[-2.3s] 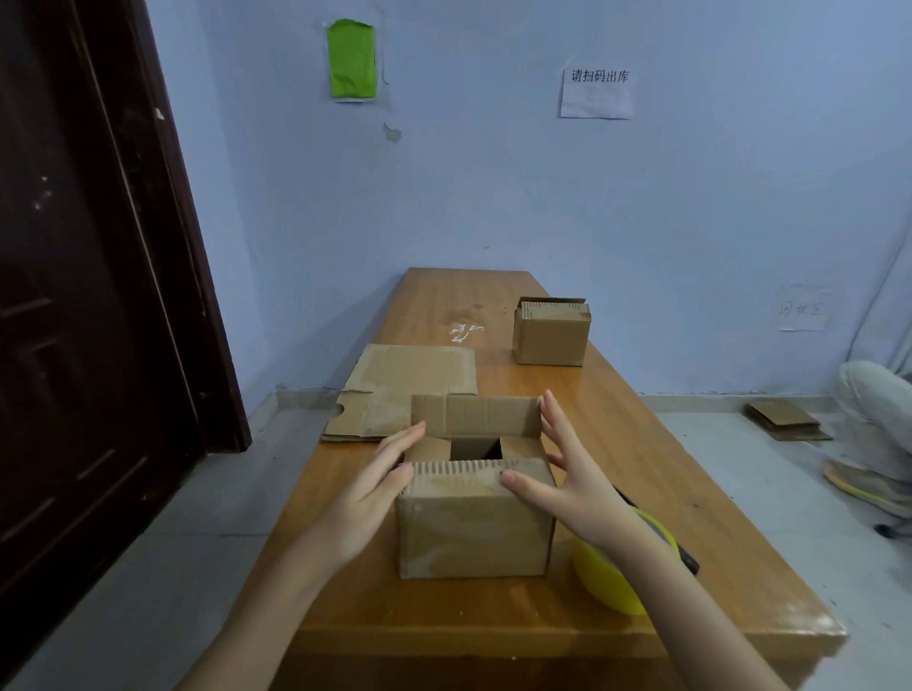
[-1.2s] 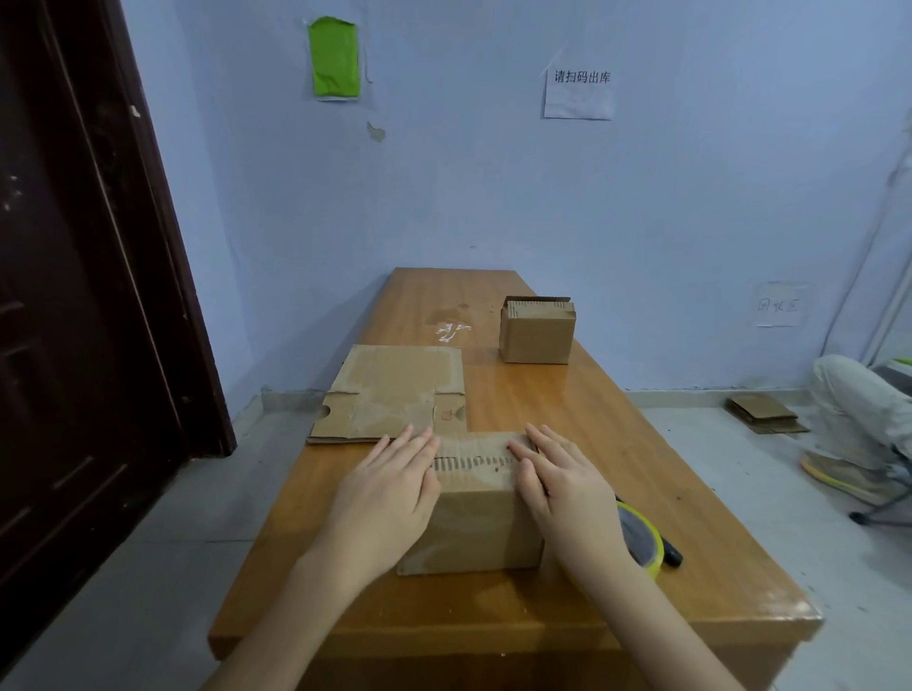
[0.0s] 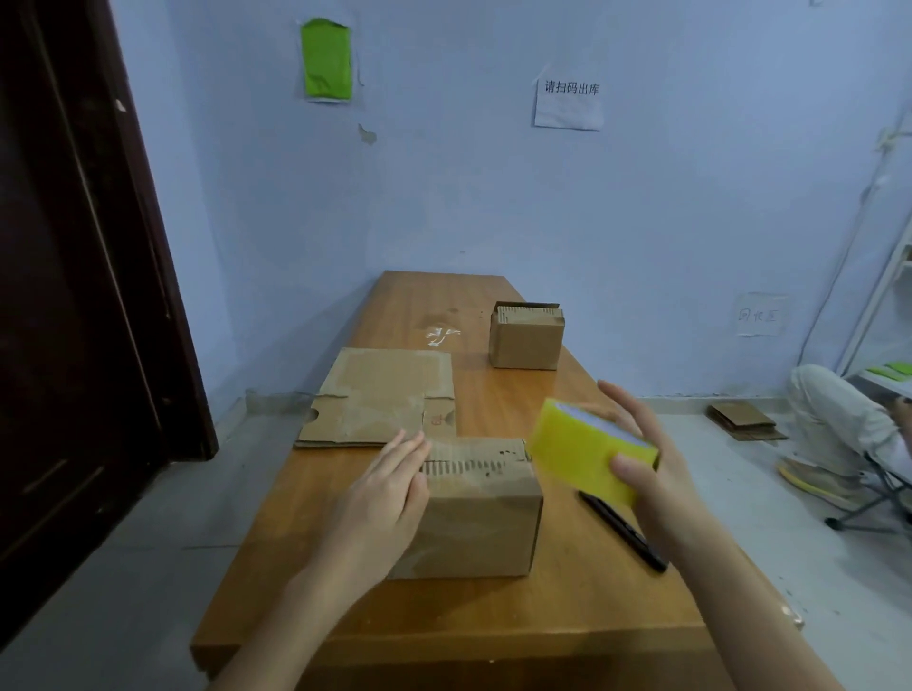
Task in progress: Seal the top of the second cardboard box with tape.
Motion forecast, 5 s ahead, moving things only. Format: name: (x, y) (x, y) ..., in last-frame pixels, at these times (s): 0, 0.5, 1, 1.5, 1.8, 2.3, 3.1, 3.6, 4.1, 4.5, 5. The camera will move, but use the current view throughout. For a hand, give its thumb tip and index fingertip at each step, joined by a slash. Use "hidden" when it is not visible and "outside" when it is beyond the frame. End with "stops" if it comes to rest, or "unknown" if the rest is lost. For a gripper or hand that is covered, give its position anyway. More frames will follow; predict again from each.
yellow tape roll: (591, 452) (446, 392) (446, 394) (416, 419) (426, 411) (450, 419) (443, 421) stops
left hand: (427, 462)/(435, 424) (404, 440)/(413, 407) (421, 399)/(449, 413) (390, 409)/(403, 417) (388, 408)/(396, 431) (339, 412)/(351, 443) (378, 451)/(384, 481) (360, 438)/(368, 466) (384, 452)/(387, 490) (380, 438)/(384, 426) (428, 464)/(405, 434)
right hand: (607, 471)/(589, 384) (505, 379)/(448, 380) (503, 374)/(440, 389) (420, 478)/(449, 366) (441, 427)/(447, 394) (484, 417)/(490, 421) (475, 411)/(476, 413) (479, 426)/(470, 415) (473, 424)/(470, 415) (472, 421)/(472, 416) (460, 421)/(473, 423)

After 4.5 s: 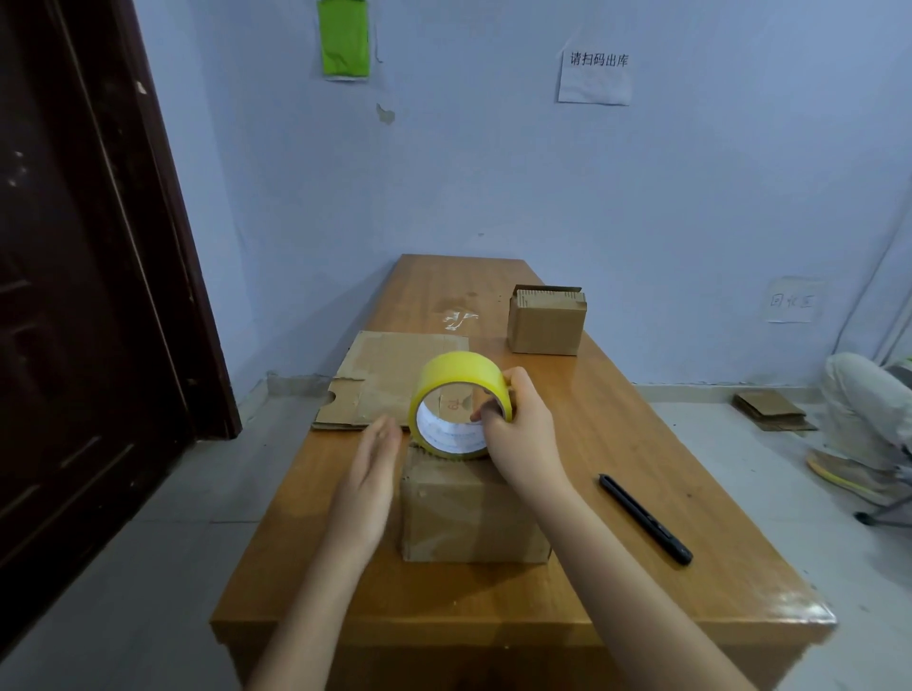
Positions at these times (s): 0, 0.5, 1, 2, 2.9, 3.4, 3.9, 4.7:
small cardboard box: (475, 496) (477, 497) (485, 495) (488, 498) (486, 499) (485, 495) (484, 491) (444, 489)
yellow tape roll: (460, 405) (454, 403) (460, 403) (505, 406) (502, 406) (526, 409) (522, 406) (473, 404)
left hand: (395, 422)/(399, 410) (443, 448)/(420, 418) (438, 449)/(417, 414) (469, 452)/(442, 433) (487, 465)/(449, 457) (487, 456)/(450, 442) (518, 477)/(458, 447) (465, 475)/(422, 469)
right hand: (488, 406)/(489, 401) (476, 405)/(490, 408) (478, 413)/(493, 416) (530, 400)/(519, 397) (502, 430)/(516, 405) (546, 402)/(558, 401) (537, 412)/(542, 423) (503, 403)/(519, 413)

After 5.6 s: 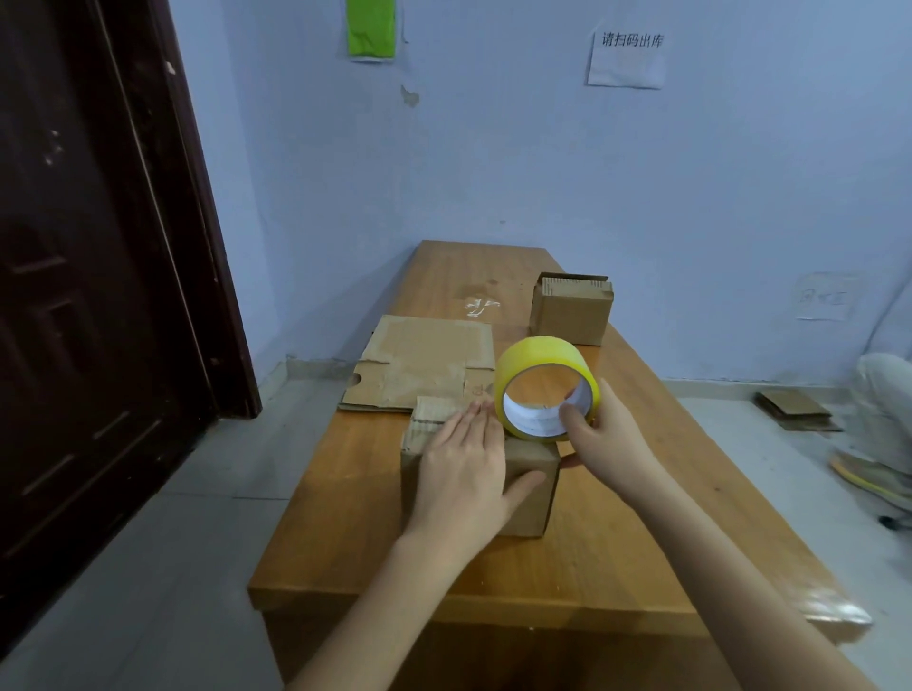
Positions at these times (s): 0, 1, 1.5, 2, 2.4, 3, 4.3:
yellow tape roll: (546, 389) (568, 392) (568, 394) (584, 401) (584, 405) (608, 412) (626, 443)
left hand: (540, 469)/(482, 433) (538, 463)/(495, 422) (534, 466)/(500, 427) (571, 470)/(509, 414) (551, 480)/(510, 421) (546, 478)/(522, 433) (563, 471)/(554, 382)
right hand: (563, 402)/(566, 400) (585, 404)/(584, 402) (572, 403)/(566, 403) (582, 414)/(571, 405) (576, 418)/(567, 416) (626, 401)/(632, 409) (610, 383)/(652, 409)

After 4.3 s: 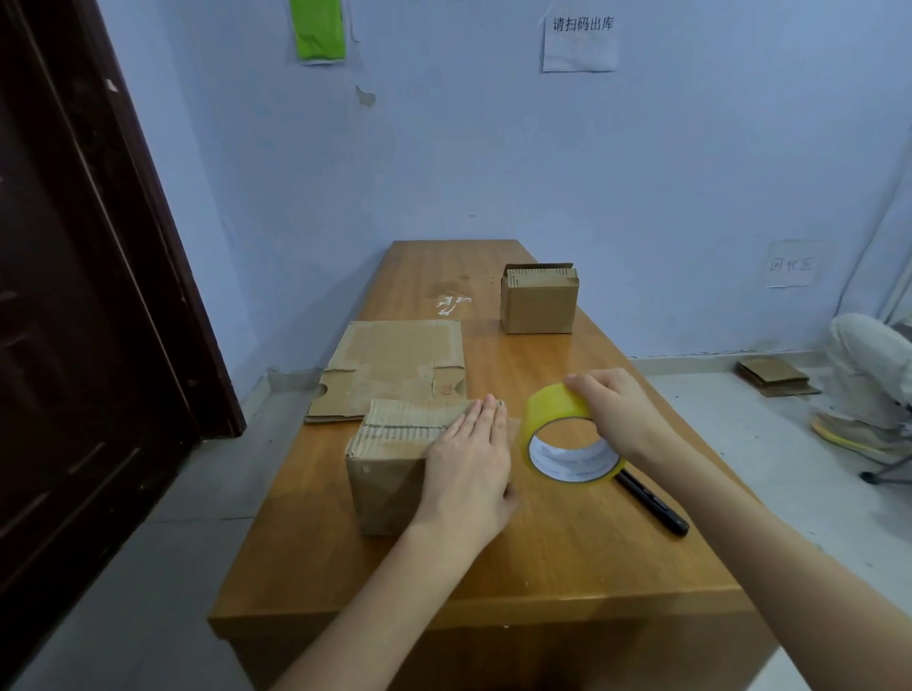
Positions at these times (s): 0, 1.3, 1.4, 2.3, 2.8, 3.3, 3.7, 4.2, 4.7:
yellow tape roll: (573, 433) (577, 478) stops
black utility knife: (646, 496) (646, 496) (646, 496) (629, 482) (647, 441) (558, 452) (539, 460) (542, 495) (549, 498)
left hand: (525, 465)/(508, 377) (501, 454)/(482, 377) (501, 447)/(484, 378) (522, 491)/(518, 408) (508, 473)/(509, 397) (506, 480)/(490, 401) (501, 475)/(488, 399) (497, 471)/(486, 395) (496, 467)/(485, 393)
right hand: (565, 372)/(604, 395) (487, 429)/(503, 397) (490, 433)/(503, 398) (627, 445)/(640, 442) (631, 440)/(648, 444) (559, 444)/(540, 435) (542, 450)/(520, 442) (539, 481)/(520, 455) (559, 479)/(529, 468)

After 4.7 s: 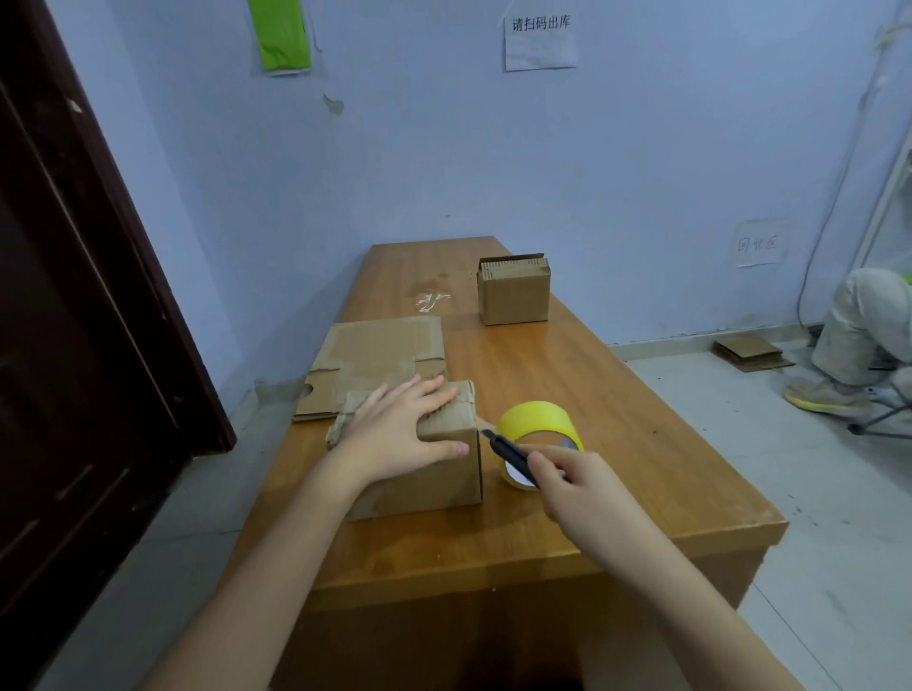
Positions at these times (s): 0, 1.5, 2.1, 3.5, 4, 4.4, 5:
yellow tape roll: (539, 443) (539, 443) (540, 456) (579, 458) stops
black utility knife: (519, 460) hidden (639, 481) stops
left hand: (473, 441)/(460, 376) (474, 440)/(459, 376) (477, 441)/(462, 378) (476, 443)/(471, 383) (470, 443)/(470, 381) (457, 439)/(454, 368) (345, 412)/(351, 396)
right hand: (529, 445)/(502, 439) (616, 428)/(635, 427) (491, 419)/(510, 427) (557, 439)/(543, 421) (471, 411)/(473, 390) (452, 417)/(448, 380) (447, 412)/(447, 380)

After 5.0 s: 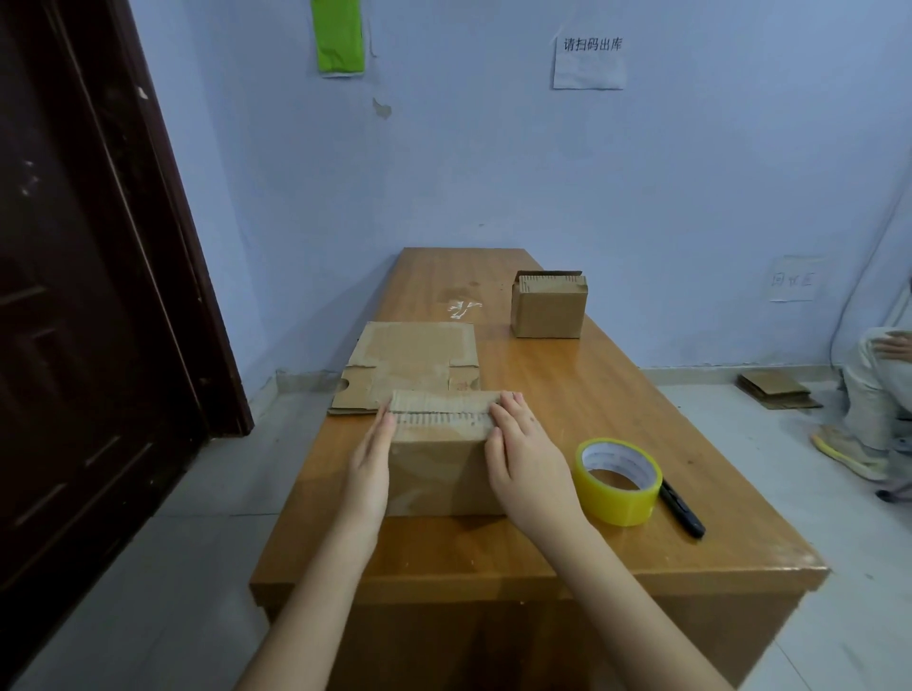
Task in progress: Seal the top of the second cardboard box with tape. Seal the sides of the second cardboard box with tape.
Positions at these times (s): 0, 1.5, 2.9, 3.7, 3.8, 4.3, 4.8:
small cardboard box: (449, 454) (461, 460) (497, 453) stops
yellow tape roll: (617, 482) (617, 482) (614, 480) (670, 469) (663, 464) (613, 415) (617, 411)
left hand: (393, 410)/(397, 395) (423, 459)/(402, 414) (491, 464)/(454, 403) (611, 410)/(617, 406) (594, 409)/(598, 410) (540, 365)/(544, 395) (541, 383)/(536, 407)
right hand: (492, 421)/(492, 389) (510, 423)/(501, 404) (598, 499)/(632, 439) (692, 496)/(659, 399) (688, 489)/(656, 400) (587, 436)/(612, 404) (626, 401)/(633, 407)

